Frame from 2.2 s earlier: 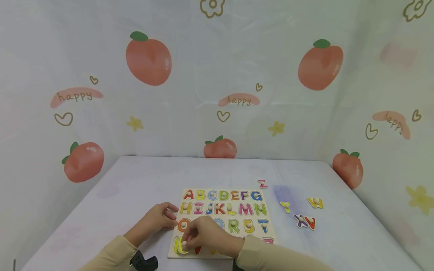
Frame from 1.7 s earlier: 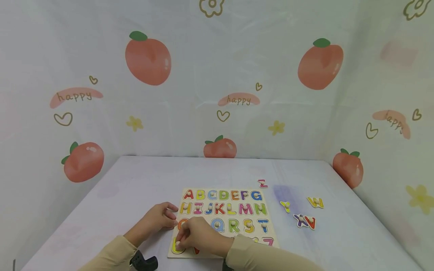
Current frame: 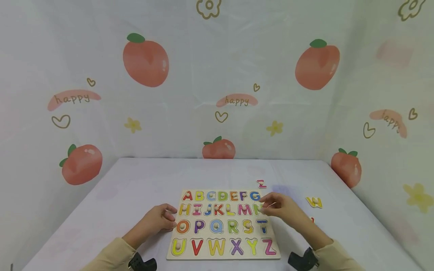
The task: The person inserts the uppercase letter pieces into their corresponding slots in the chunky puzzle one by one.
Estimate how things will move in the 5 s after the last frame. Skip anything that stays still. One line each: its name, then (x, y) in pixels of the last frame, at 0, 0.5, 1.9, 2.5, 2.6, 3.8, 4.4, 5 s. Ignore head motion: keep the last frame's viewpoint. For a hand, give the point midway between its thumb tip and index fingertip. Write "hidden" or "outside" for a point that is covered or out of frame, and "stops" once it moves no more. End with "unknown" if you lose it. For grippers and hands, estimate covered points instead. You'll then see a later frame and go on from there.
red letter V piece: (312, 220) (312, 220) (308, 215) (264, 209) (256, 213) (196, 246) stops
right hand: (259, 208) (300, 209) (308, 216) (263, 211) (254, 215) (193, 248) (193, 249) (213, 226)

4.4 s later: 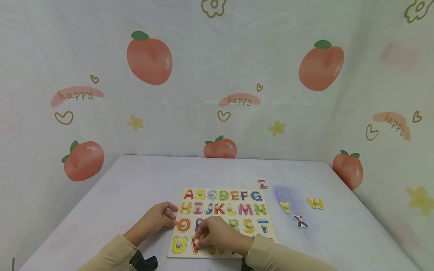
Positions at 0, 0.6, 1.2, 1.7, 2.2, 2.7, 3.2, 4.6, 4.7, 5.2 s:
yellow-orange letter W piece: (315, 203) (315, 203) (315, 203) (315, 203) (313, 202) (313, 203) (297, 193) (216, 244) stops
right hand: (194, 247) (213, 225) (275, 184) (315, 192) (316, 202) (315, 205) (297, 196) (215, 248) stops

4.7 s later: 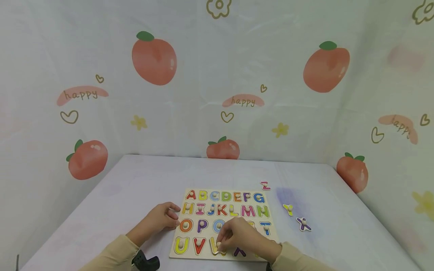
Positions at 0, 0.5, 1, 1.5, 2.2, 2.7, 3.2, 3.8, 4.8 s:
purple letter X piece: (304, 224) (304, 224) (304, 224) (304, 224) (304, 224) (304, 224) (303, 224) (299, 219) (241, 243)
right hand: (217, 250) (215, 251) (215, 252) (216, 252) (260, 211) (296, 213) (303, 225) (298, 221) (241, 246)

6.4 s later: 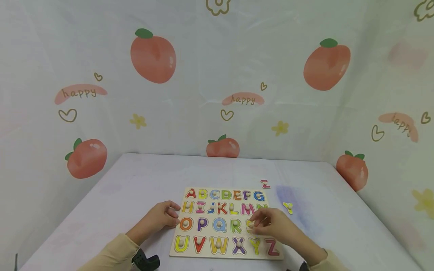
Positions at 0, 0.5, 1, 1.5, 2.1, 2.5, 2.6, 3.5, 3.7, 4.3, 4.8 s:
yellow letter Y piece: (288, 207) (288, 207) (289, 207) (288, 207) (277, 208) (263, 226) (259, 232) (254, 245) stops
right hand: (250, 229) (283, 200) (289, 206) (288, 210) (275, 211) (260, 229) (257, 235) (254, 252) (254, 252) (258, 226) (268, 181)

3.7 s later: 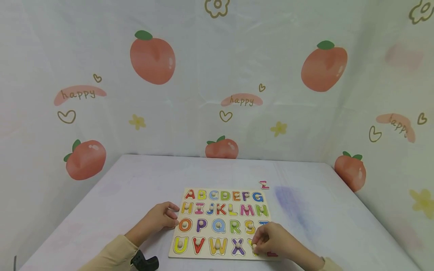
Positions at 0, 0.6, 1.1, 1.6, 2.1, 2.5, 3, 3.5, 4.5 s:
pink letter Z piece: (264, 185) (264, 185) (264, 185) (264, 185) (264, 185) (264, 183) (268, 183) (269, 223) (270, 248)
right hand: (253, 253) (257, 226) (267, 182) (262, 183) (262, 187) (263, 184) (266, 185) (266, 228) (268, 254)

